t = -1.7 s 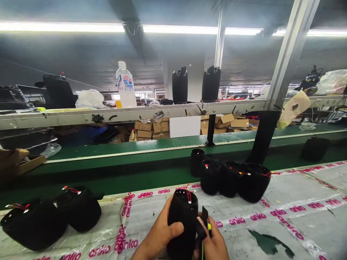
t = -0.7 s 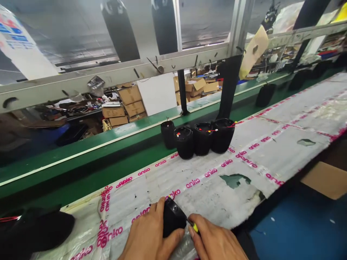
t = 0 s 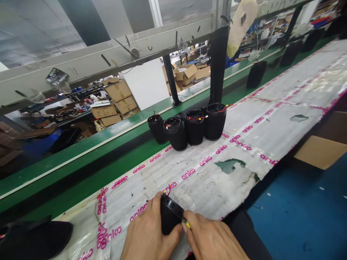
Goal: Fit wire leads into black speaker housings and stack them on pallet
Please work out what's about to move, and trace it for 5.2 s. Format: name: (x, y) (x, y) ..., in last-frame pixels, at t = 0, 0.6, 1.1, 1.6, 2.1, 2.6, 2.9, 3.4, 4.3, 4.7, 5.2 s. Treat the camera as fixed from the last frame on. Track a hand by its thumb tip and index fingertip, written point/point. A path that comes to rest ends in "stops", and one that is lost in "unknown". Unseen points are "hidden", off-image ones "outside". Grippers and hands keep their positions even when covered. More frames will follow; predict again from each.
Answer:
black and yellow utility knife: (187, 224) (187, 223) (183, 216) (190, 217) (186, 220) (179, 215) (193, 202) (185, 216) (188, 217) (188, 217) (184, 216)
left hand: (172, 223)/(161, 194) (172, 225)/(162, 195) (172, 221)/(161, 194) (172, 223)/(160, 193) (174, 221)/(161, 193) (172, 217)/(160, 193) (171, 216)/(159, 191) (172, 220)/(160, 194) (177, 226)/(161, 194) (167, 222)/(155, 189) (170, 217)/(158, 192)
right hand: (188, 225)/(186, 225) (194, 226)/(189, 225) (192, 225)/(185, 222) (189, 217)/(187, 219) (185, 222)/(184, 229) (190, 225)/(182, 225) (190, 205)/(189, 210) (185, 216)/(184, 221) (192, 225)/(188, 229) (183, 214)/(183, 221) (181, 215)/(182, 222)

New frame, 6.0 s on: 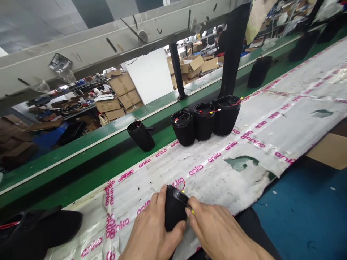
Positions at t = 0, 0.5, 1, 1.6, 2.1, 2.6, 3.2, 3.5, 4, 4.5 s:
black speaker housing with wire leads: (173, 214) (175, 213) (173, 215) (175, 217) (177, 216) (178, 217) (178, 215) (178, 214) (172, 216) (162, 220)
black and yellow utility knife: (191, 210) (189, 205) (192, 206) (200, 210) (196, 209) (197, 211) (191, 207) (190, 206) (190, 205) (200, 209)
left hand: (177, 219)/(168, 186) (178, 218)/(166, 186) (176, 206)/(167, 183) (180, 210)/(168, 182) (183, 210)/(169, 183) (183, 211)/(171, 182) (184, 210)/(171, 182) (184, 209)/(171, 181) (177, 204)/(168, 181) (167, 205)/(151, 181)
right hand: (190, 209)/(190, 215) (199, 212)/(192, 213) (192, 205)/(190, 206) (197, 207)/(199, 217) (195, 210)/(195, 216) (198, 214)/(196, 218) (213, 227)/(203, 226) (208, 223)/(203, 223) (192, 209)/(191, 211) (200, 207)/(194, 211)

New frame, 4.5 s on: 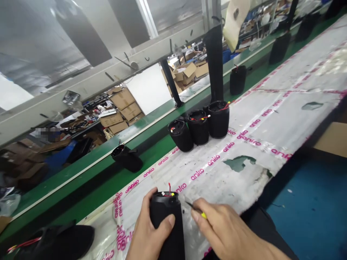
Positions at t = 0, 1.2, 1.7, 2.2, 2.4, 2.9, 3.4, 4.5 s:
black speaker housing with wire leads: (167, 225) (175, 218) (178, 212) (177, 212) (171, 214) (162, 225) (161, 232) (163, 233)
black and yellow utility knife: (200, 212) (193, 204) (192, 201) (188, 198) (183, 208) (183, 221) (180, 225) (176, 223)
left hand: (170, 210)/(155, 189) (180, 198)/(168, 185) (181, 195)/(173, 186) (179, 194)/(173, 186) (175, 193)/(168, 187) (156, 201)/(147, 186) (162, 222)/(145, 189) (168, 225)/(153, 196)
right hand: (199, 210)/(195, 214) (194, 205)/(192, 211) (195, 203)/(191, 205) (191, 205)/(188, 205) (186, 207)/(182, 205) (179, 221)/(175, 213) (176, 224)/(180, 229) (192, 231)/(187, 237)

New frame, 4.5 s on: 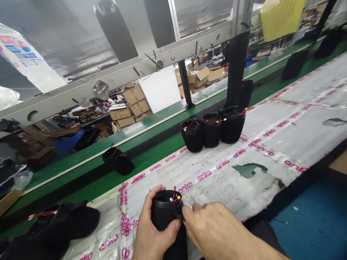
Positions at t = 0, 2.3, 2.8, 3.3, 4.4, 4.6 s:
black speaker housing with wire leads: (169, 224) (172, 144) stops
black speaker housing with wire leads: (118, 161) (106, 170) (167, 196) (182, 205) (188, 210) (188, 210)
black and yellow utility knife: (182, 216) hidden hidden (207, 205) (206, 208) (206, 208)
left hand: (177, 216)/(162, 188) (105, 163)/(96, 163) (172, 207)/(158, 174) (185, 216)/(177, 187) (190, 218)/(177, 186) (190, 217)/(177, 186)

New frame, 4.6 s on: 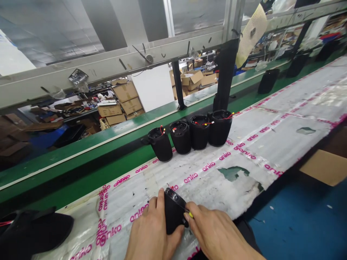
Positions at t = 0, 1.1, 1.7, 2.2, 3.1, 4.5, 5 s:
black and yellow utility knife: (189, 213) (191, 209) (186, 210) (184, 208) (185, 208) (189, 211) (191, 214)
right hand: (189, 215)/(188, 216) (191, 206)/(189, 208) (186, 211)/(186, 216) (190, 211)/(188, 214) (186, 209)/(186, 213) (190, 212)/(190, 219) (190, 214)/(191, 222)

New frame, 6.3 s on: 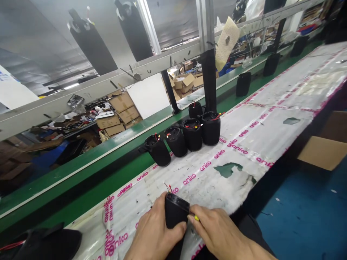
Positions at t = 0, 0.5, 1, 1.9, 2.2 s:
right hand: (191, 216)/(191, 221) (188, 210)/(190, 217) (189, 211)/(190, 217) (189, 209)/(191, 217) (191, 212)/(192, 220)

